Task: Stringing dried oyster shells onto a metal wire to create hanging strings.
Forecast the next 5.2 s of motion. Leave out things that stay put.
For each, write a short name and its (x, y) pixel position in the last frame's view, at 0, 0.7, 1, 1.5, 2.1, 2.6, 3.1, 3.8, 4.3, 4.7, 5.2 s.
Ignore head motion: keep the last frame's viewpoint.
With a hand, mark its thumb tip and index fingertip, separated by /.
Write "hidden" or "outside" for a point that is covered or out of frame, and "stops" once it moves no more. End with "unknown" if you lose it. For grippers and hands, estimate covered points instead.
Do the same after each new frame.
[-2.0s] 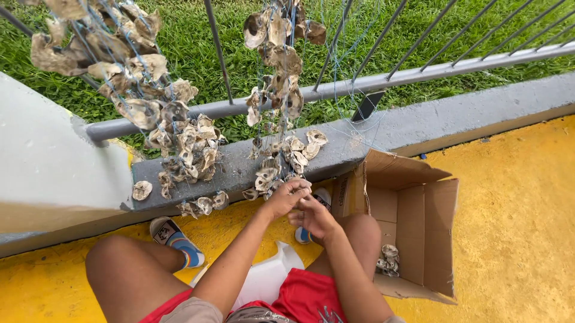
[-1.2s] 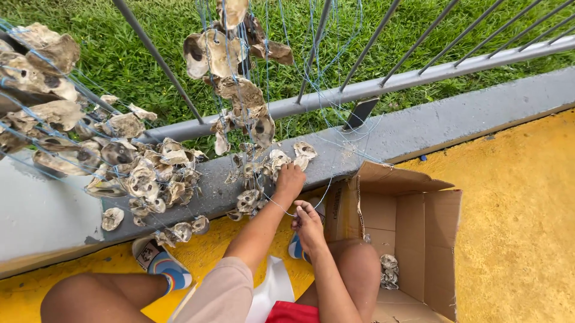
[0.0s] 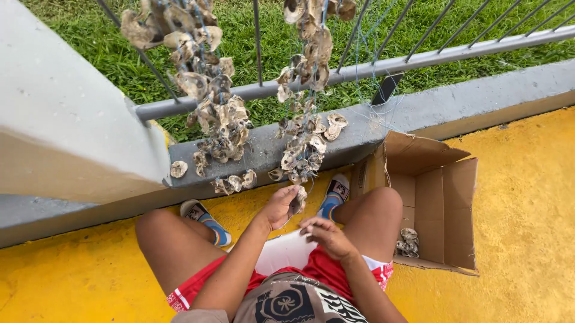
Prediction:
blue wire strand: (310, 224) (354, 200) (316, 204) (309, 208) (309, 207) (308, 208) (314, 200) (311, 198) (312, 195) (314, 201) (308, 194)
dried oyster shell: (298, 199) (283, 179) (282, 179) (282, 177) (282, 178) (283, 178) (283, 179) (284, 182) (286, 183) stops
left hand: (296, 187)/(302, 195) (280, 177)/(281, 172) (285, 183)/(281, 169) (287, 185)/(282, 170) (287, 186)/(281, 171) (288, 187)/(283, 172) (287, 188)/(282, 174) (288, 191)/(283, 178) (290, 191)/(286, 179) (291, 191)/(287, 179) (294, 193)/(290, 181)
right hand: (310, 228)/(305, 226) (389, 180)/(378, 181) (325, 210)/(324, 203) (318, 214)/(316, 208) (319, 214)/(317, 207) (318, 214)/(316, 208) (324, 205)/(322, 201) (322, 199)/(322, 196) (324, 199)/(325, 198) (327, 205)/(326, 202) (319, 197)/(320, 196)

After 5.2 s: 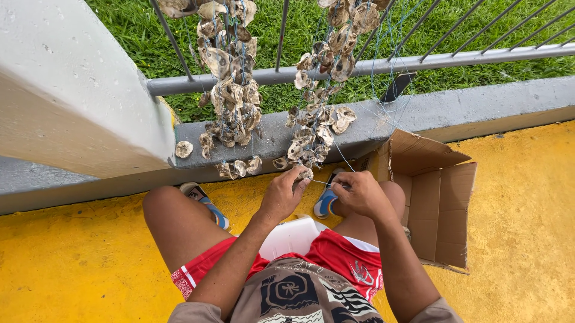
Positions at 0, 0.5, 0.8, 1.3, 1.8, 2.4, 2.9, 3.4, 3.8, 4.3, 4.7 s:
blue wire strand: (323, 183) (322, 194) (330, 194) (349, 180) (349, 172) (343, 184) (321, 172) (310, 176) (314, 176) (367, 162) (347, 159)
dried oyster shell: (305, 174) (309, 198) (315, 197) (297, 196) (274, 182) (281, 179) (289, 185) (299, 195) (303, 200) (274, 197) (315, 153)
left hand: (310, 181)/(306, 169) (307, 187)/(315, 192) (312, 187)/(321, 190) (299, 188)/(303, 188) (275, 170)/(277, 176) (284, 171)/(283, 174) (293, 180)/(291, 181) (304, 189)/(303, 190) (309, 194)/(308, 196) (280, 194)/(280, 189) (326, 150)/(329, 152)
right hand: (335, 186)/(335, 185) (328, 195)/(327, 190) (338, 195)/(333, 196) (394, 170)/(393, 171) (421, 161)/(420, 162) (405, 166)/(402, 166) (338, 165)/(350, 147) (314, 175)/(311, 172) (321, 159)/(320, 155) (382, 149)/(376, 150) (345, 174)/(340, 173)

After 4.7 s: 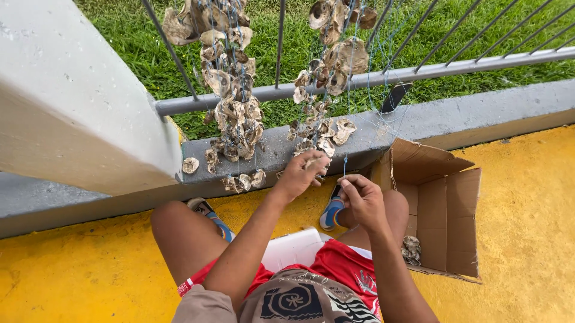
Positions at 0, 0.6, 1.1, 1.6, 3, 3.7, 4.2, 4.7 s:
blue wire strand: (345, 168) (341, 171) (339, 165) (336, 171) (330, 159) (335, 160) (335, 150) (340, 148)
dried oyster shell: (314, 164) (326, 160) (323, 164) (320, 165) (319, 167) (324, 165) (328, 161) (331, 157)
left hand: (324, 160)/(327, 162) (341, 159)/(338, 155) (338, 162)/(340, 162) (334, 162)/(333, 161) (328, 161)/(327, 160) (330, 161)/(330, 159) (334, 151)/(332, 149) (329, 154)/(333, 147)
right hand: (344, 183)/(340, 182) (341, 181)/(341, 174) (338, 174)/(336, 170) (343, 173)/(342, 169) (332, 163)/(331, 162) (339, 163)/(332, 154) (343, 154)/(343, 147) (344, 174)/(351, 165)

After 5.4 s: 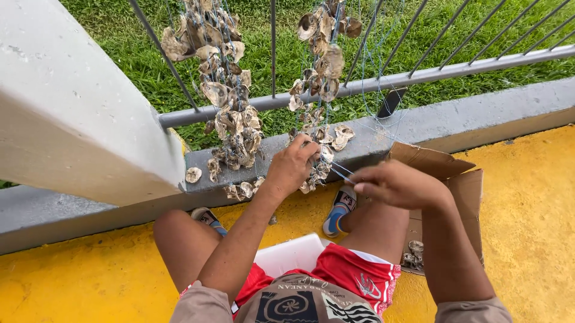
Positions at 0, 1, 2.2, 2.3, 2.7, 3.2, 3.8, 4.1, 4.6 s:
blue wire strand: (341, 172) (339, 178) (339, 183) (337, 180) (326, 182) (319, 197) (374, 195) (378, 193) (388, 196)
dried oyster shell: (321, 159) (312, 172) (305, 166) (307, 166) (308, 183) (313, 192) (278, 148) (286, 147) (293, 151)
left hand: (318, 159)/(317, 154) (314, 177)/(319, 163) (307, 167)/(310, 154) (313, 172)/(313, 157) (312, 177)/(314, 176) (306, 183)/(315, 187) (275, 139)/(280, 135) (291, 145)/(293, 140) (294, 147)/(297, 144)
right hand: (358, 190)/(350, 184) (355, 179)/(354, 174) (362, 191)/(361, 186) (359, 186)/(359, 181) (338, 172)/(342, 159) (321, 210)/(318, 208) (445, 235)/(443, 230) (458, 237)/(457, 233) (468, 247)/(466, 244)

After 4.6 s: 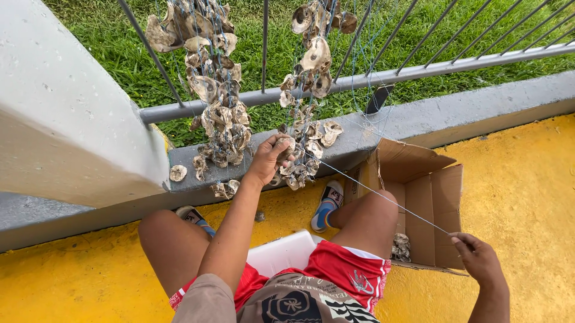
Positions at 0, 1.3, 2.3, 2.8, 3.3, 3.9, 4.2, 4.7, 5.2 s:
blue wire strand: (377, 193) (410, 165) (282, 146) (290, 148) (301, 152) (290, 120) (277, 133) (287, 162) (284, 147)
dried oyster shell: (285, 147) (277, 155) (281, 158) (284, 161) (286, 160) (274, 144) (276, 143) (261, 137) (260, 137)
left hand: (286, 143)/(289, 140) (283, 156)/(276, 150) (288, 160)/(280, 152) (290, 163)/(287, 161) (286, 152)/(289, 155) (284, 144)/(277, 140) (283, 143)/(276, 137) (270, 136)/(264, 133) (266, 137)/(258, 131)
right hand: (452, 241)/(450, 238) (537, 97)/(536, 98) (282, 153)/(284, 149) (294, 158)/(293, 147) (303, 155)/(300, 156) (314, 107)/(302, 97) (291, 129)/(276, 127) (325, 185)/(320, 200) (303, 163)/(298, 149)

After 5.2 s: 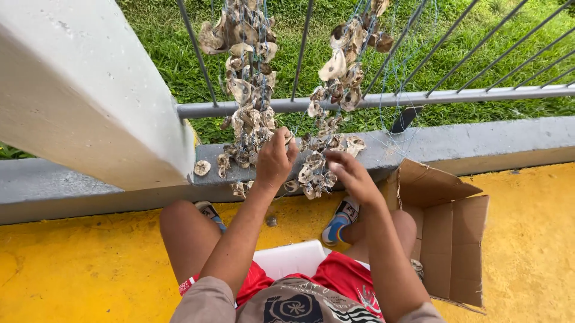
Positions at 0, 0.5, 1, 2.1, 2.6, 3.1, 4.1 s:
blue wire strand: (310, 151) (305, 209) (321, 202) (346, 192) (367, 195) (386, 198) (329, 210)
dried oyster shell: (288, 139) (317, 152) (336, 155) (338, 162) hidden hidden hidden
pale oyster shell: hidden hidden hidden hidden hidden (360, 148) (309, 184)
left hand: (294, 140)/(287, 133) (322, 150)/(315, 141) (338, 155)/(331, 137) (346, 171)/(347, 172) (339, 154)/(339, 146) (358, 140)/(357, 135) (311, 185)/(311, 171)
right hand: (328, 169)/(323, 155) (317, 171)/(318, 184) (331, 169)/(326, 180) (346, 211)/(344, 223) unknown

